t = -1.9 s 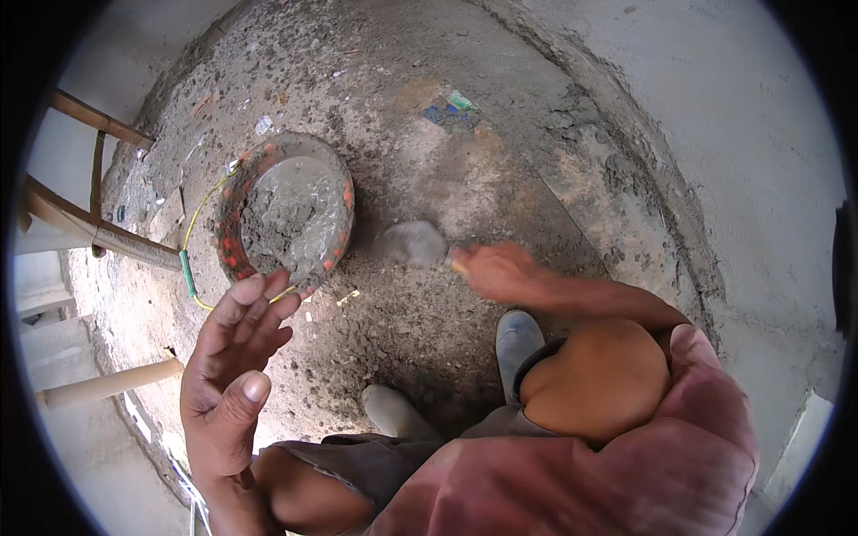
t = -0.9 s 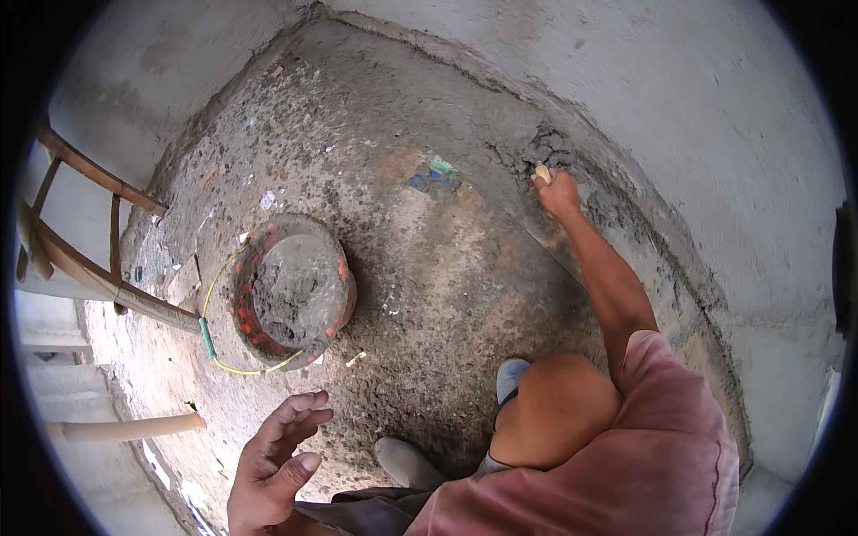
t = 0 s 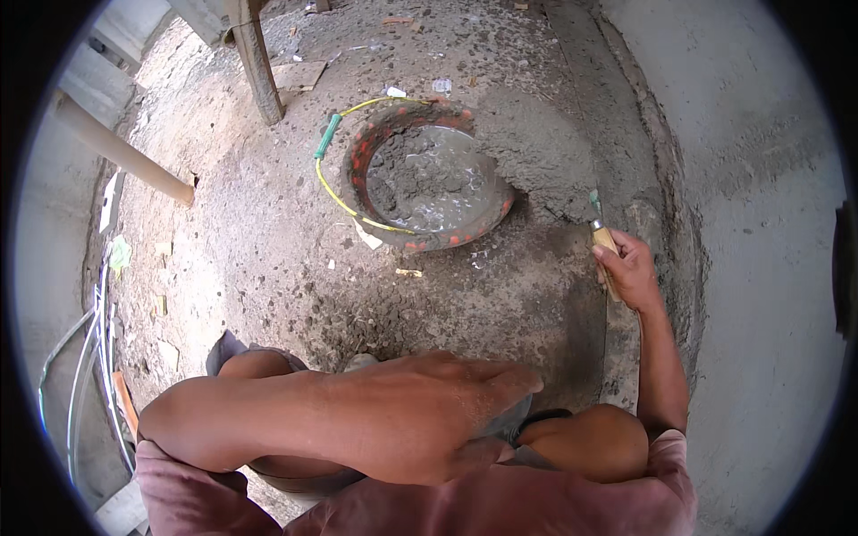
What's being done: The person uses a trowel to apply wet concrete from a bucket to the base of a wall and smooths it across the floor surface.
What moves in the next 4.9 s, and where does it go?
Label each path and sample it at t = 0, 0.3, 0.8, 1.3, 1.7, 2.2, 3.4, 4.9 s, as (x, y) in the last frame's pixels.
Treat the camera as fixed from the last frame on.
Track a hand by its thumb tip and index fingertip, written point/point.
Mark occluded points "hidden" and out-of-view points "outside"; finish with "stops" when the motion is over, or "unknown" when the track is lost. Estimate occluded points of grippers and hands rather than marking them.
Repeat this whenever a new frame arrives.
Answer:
trowel with wooden handle: (594, 208) (511, 165) (445, 197) (436, 177) (449, 175) (410, 191) (417, 181) (612, 308)
left hand: (494, 455)/(528, 381) (485, 489)/(510, 453) (462, 509)/(476, 483) (433, 496)/(457, 479) (425, 494)/(456, 478) (399, 468)/(444, 457) (421, 442)/(451, 437) (422, 344)/(458, 299)
right hand: (592, 248)/(588, 244) (558, 185)/(570, 170) (467, 198)/(477, 187) (468, 170)/(465, 168) (470, 170)/(474, 163) (440, 176)/(448, 173) (455, 211)/(455, 202) (612, 328)/(608, 335)

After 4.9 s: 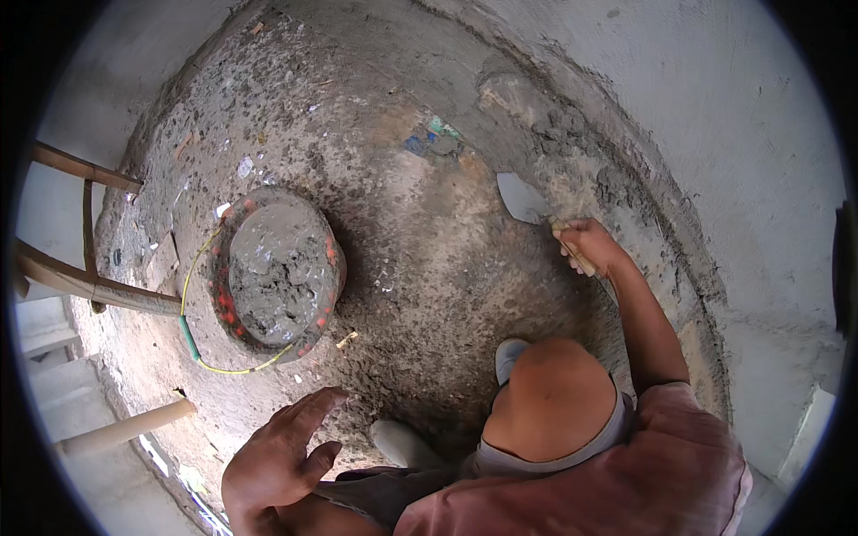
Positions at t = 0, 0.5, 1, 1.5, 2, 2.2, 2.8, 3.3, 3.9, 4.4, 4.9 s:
trowel with wooden handle: (540, 214) (510, 118) (523, 203) (578, 163) (548, 125) (362, 181) (580, 195) (623, 191) (399, 122) (217, 308) (153, 350)
left hand: (335, 453)/(337, 395) (339, 463)/(343, 401) (347, 465)/(356, 403) (354, 450)/(361, 391) (375, 480)/(392, 417) (391, 487)/(407, 431) (361, 476)/(379, 419) (356, 462)/(377, 407) (394, 475)/(413, 417) outside outside
right hand: (556, 234)/(559, 241) (509, 141)/(520, 144) (542, 211)/(543, 220) (581, 172)/(584, 181) (564, 147)/(567, 149) (429, 194)/(434, 165) (578, 197)/(570, 207) (623, 206)/(629, 205) (484, 132)/(472, 104) (255, 248)/(263, 241) (421, 439)/(363, 411)

